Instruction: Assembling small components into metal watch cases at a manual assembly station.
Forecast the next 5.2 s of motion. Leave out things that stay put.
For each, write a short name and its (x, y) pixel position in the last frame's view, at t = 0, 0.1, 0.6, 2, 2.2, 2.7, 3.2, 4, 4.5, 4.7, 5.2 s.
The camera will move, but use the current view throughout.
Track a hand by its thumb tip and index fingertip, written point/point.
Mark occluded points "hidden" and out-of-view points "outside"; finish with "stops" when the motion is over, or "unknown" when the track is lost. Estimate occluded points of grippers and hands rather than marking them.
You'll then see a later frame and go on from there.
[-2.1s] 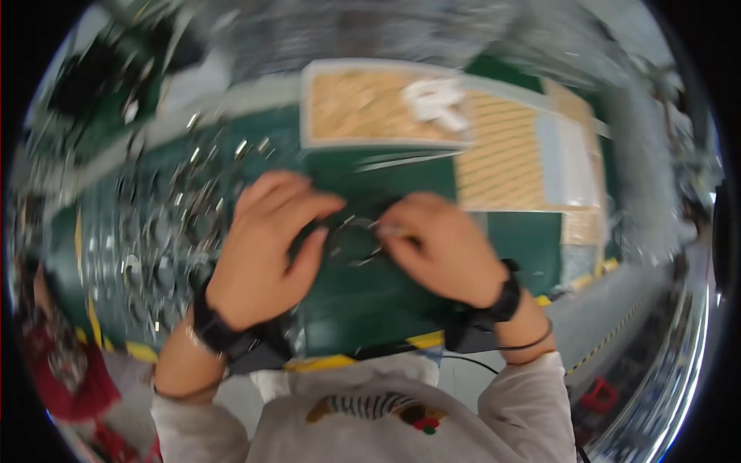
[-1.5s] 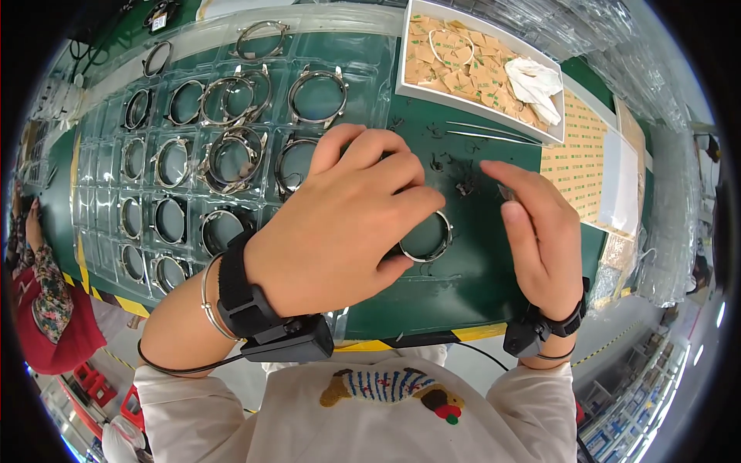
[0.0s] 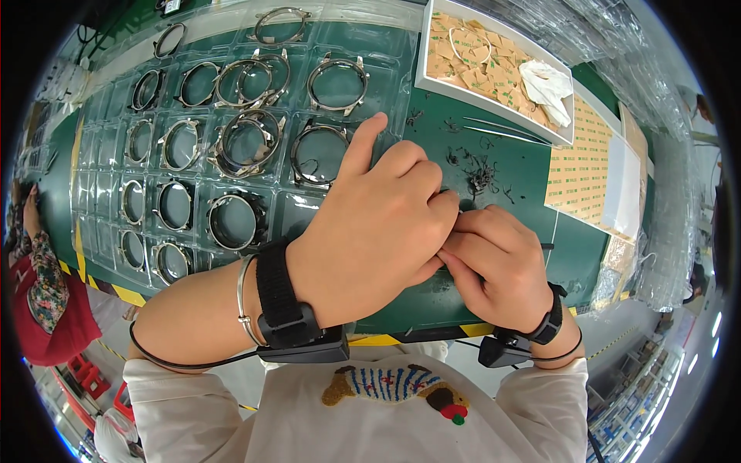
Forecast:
round metal watch case: (431, 214) (428, 209) (438, 230) hidden (433, 222) (439, 223) (444, 222) (445, 218) stops
left hand: (418, 253)/(444, 203) (418, 253)/(444, 203) (418, 250)/(440, 205) (414, 242)/(433, 198) (417, 244)/(436, 200) (420, 242)/(436, 200) (420, 239)/(435, 202) unknown
right hand: (448, 252)/(442, 243) (447, 249)/(440, 240) (445, 249)/(441, 238) (448, 237)/(443, 226) (453, 244)/(446, 234) (455, 240)/(446, 229) (458, 243)/(449, 232) (457, 234)/(449, 223) stops

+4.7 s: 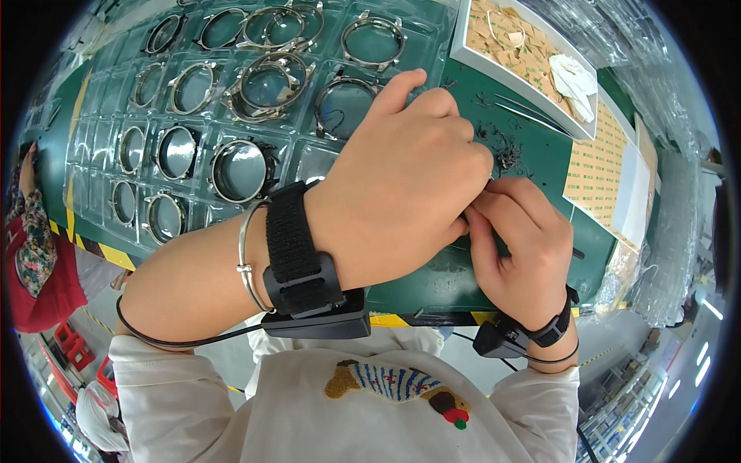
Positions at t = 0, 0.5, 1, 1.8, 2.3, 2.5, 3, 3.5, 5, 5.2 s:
small blade with tape-wrapped handle: hidden hidden hidden hidden hidden hidden hidden (469, 193) (498, 191) (487, 193)
left hand: (441, 213)/(458, 180) (442, 210)/(457, 173) (443, 210)/(462, 165) (436, 217)/(465, 173) (435, 212)/(464, 171) (436, 211)/(464, 171) (439, 209)/(462, 169) (441, 204)/(458, 162) (447, 209)/(485, 149) (450, 209)/(489, 145)
right hand: (480, 215)/(473, 203) (478, 214)/(473, 204) (471, 212)/(468, 201) (466, 209)/(461, 200) (468, 210)/(464, 201) (473, 212)/(469, 202) (472, 201)/(467, 191) (473, 199)/(469, 191) (485, 190)/(474, 171) (483, 193)/(471, 174)

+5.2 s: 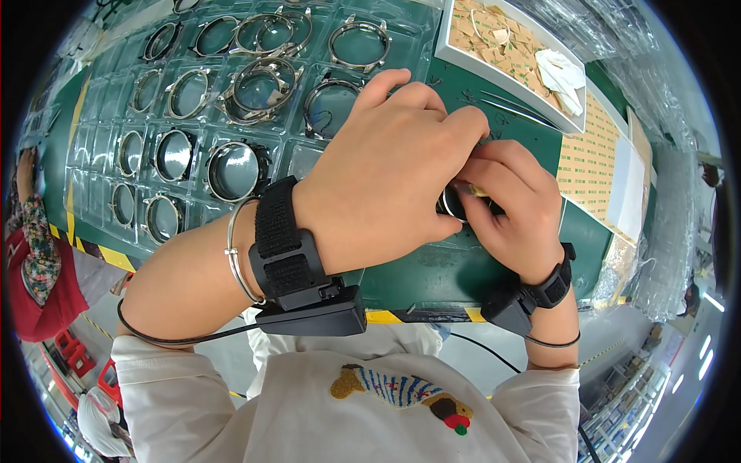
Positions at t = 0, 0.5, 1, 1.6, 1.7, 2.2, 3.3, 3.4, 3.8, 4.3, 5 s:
small blade with tape-wrapped handle: (477, 190) (485, 187) (574, 177) (569, 163) (563, 164) (462, 196) hidden hidden hidden hidden (461, 228)
left hand: (441, 206)/(477, 142) (445, 206)/(478, 143) (436, 209)/(472, 154) (421, 218)/(469, 161) (422, 217)/(469, 164) (423, 216)/(460, 172) (435, 212)/(453, 173) unknown
right hand: (473, 189)/(460, 171) (476, 187)/(466, 173) (538, 171)/(542, 173) (553, 157)/(552, 143) (544, 176)/(543, 159) (470, 204)/(464, 187) (470, 207)/(469, 198) (465, 201)/(469, 199) (466, 204)/(470, 200) (473, 209)/(471, 200) (474, 231)/(469, 215)

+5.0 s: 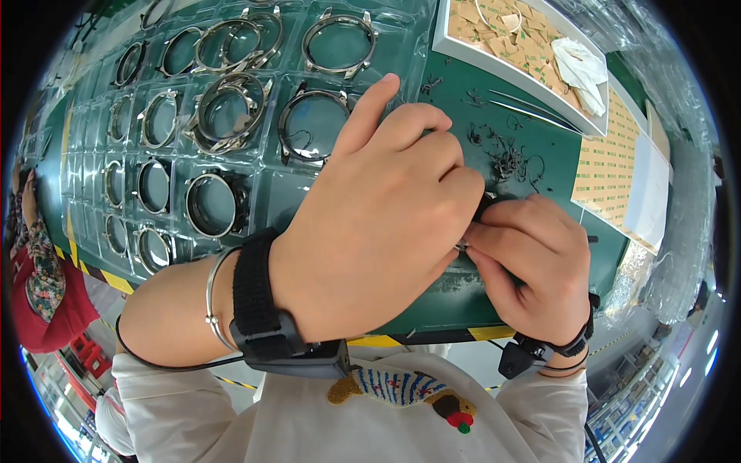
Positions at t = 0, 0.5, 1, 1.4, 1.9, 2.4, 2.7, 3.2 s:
small blade with tape-wrapped handle: (467, 247) (459, 249) (451, 251) hidden hidden hidden hidden hidden
left hand: (428, 239)/(467, 188) (428, 247)/(463, 195) (427, 249)/(461, 200) (437, 237)/(462, 193) (446, 225)/(455, 198) (430, 236)/(463, 192) (429, 236)/(463, 193) (431, 236)/(467, 182)
right hand: (481, 248)/(475, 234) (478, 258)/(475, 242) (470, 260)/(464, 246) (477, 248)/(469, 236) (478, 243)/(469, 233) (477, 248)/(471, 224) (476, 260)/(469, 235) (477, 239)/(473, 218)

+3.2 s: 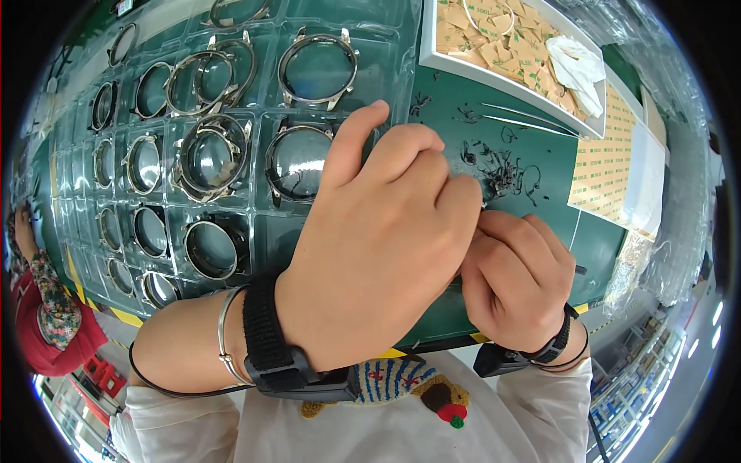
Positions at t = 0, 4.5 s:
right hand: (473, 252)/(468, 235) (470, 272)/(465, 257)

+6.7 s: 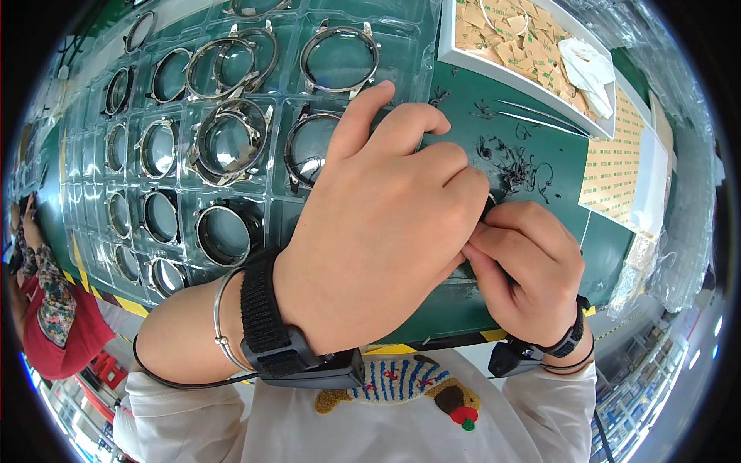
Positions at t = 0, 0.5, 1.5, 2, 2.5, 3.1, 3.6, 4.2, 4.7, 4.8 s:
round metal watch case: (470, 223) (467, 222) hidden hidden (483, 244) (484, 225) (480, 227) stops
small blade with tape-wrapped handle: hidden hidden (514, 240) (515, 248) (517, 243) (522, 238) (556, 233) (617, 241) (647, 251) (652, 250)
thin black adhesive strip: hidden hidden hidden hidden hidden hidden (518, 243) (565, 268) (584, 273) (589, 271)
left hand: (436, 241)/(474, 189) (434, 236)/(468, 186) (448, 237)/(486, 199) (447, 239)/(487, 200) (449, 236)/(485, 200) (449, 241)/(484, 199) (441, 252)/(475, 206) stops
right hand: (473, 245)/(471, 235) (475, 234)/(474, 222) (480, 247)/(480, 227) (482, 254)/(490, 238) (486, 253)/(494, 237) (497, 254)/(500, 243) (533, 253)/(531, 246) (581, 289)/(576, 269) (619, 305)/(609, 283) (626, 303)/(617, 282)

